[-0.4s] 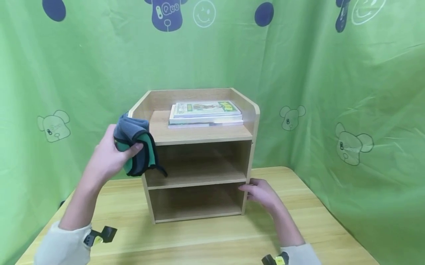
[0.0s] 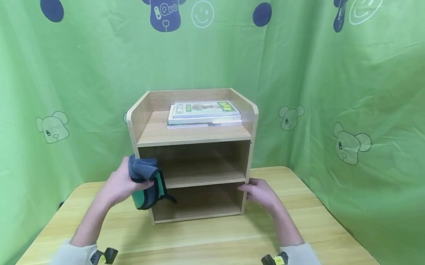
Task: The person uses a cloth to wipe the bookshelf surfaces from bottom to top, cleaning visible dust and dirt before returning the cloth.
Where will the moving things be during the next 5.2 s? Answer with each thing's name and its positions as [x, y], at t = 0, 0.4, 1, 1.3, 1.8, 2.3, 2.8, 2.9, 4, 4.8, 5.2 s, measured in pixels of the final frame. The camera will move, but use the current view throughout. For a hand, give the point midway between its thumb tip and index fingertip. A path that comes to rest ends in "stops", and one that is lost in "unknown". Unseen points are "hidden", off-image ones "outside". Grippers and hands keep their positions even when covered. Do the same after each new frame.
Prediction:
gray and green cleaning cloth: [148, 182] [149, 201] [152, 215] [146, 191] [148, 161] [182, 149] [234, 146] [234, 146] [166, 151] [206, 149] [231, 148]
left hand: [157, 171] [162, 191] [164, 212] [157, 189] [153, 155] [193, 148] [253, 144] [253, 143] [183, 151] [224, 146] [251, 147]

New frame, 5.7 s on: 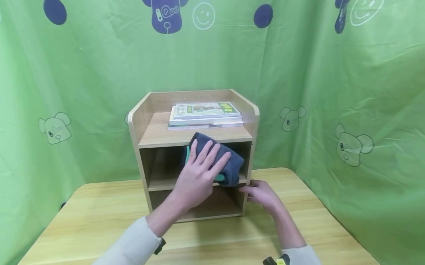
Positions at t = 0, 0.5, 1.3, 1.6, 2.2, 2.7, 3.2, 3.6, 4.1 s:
gray and green cleaning cloth: [214, 160] [181, 188] [173, 193] [195, 190] [218, 187] [214, 188] [224, 186] [210, 188] [169, 191]
left hand: [231, 163] [196, 187] [190, 194] [216, 189] [237, 190] [237, 190] [248, 190] [230, 193] [193, 195]

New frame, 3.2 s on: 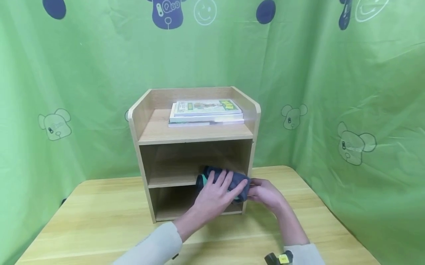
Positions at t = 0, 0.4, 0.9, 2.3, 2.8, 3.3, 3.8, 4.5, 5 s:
gray and green cleaning cloth: [224, 184] [210, 185] [169, 188] [209, 192] [192, 229] [171, 225] [194, 222] [237, 221] [224, 221]
left hand: [248, 187] [231, 190] [193, 193] [230, 198] [202, 221] [184, 216] [207, 214] [250, 218] [233, 221]

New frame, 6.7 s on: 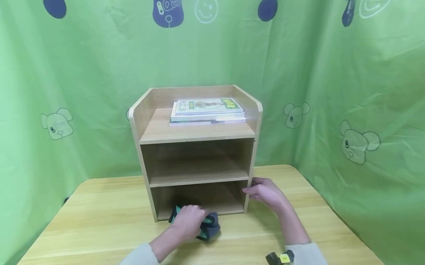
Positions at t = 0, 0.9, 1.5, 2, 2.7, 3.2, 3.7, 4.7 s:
gray and green cleaning cloth: [200, 224] [208, 239] stops
left hand: [211, 220] [230, 225] [168, 152] [157, 159] [166, 172] [166, 178] [165, 181] [164, 182]
right hand: [255, 185] [255, 184] [255, 184] [254, 184] [255, 184] [255, 184] [254, 184] [219, 211]

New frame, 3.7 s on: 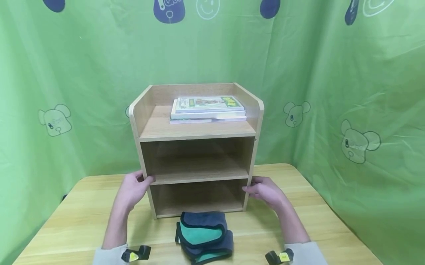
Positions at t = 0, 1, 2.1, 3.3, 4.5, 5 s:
gray and green cleaning cloth: [205, 237] [205, 237] [197, 232] [244, 95] [244, 99] [241, 97]
right hand: [254, 183] [218, 209] [211, 233] [264, 104] [262, 107] [258, 102]

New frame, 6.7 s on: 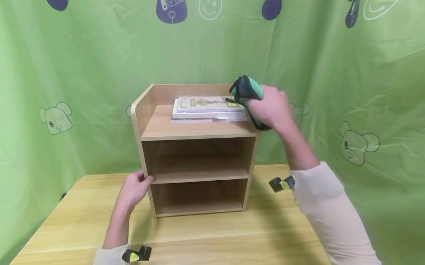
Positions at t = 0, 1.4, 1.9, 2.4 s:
gray and green cleaning cloth: hidden [263, 131] [253, 96] [246, 91]

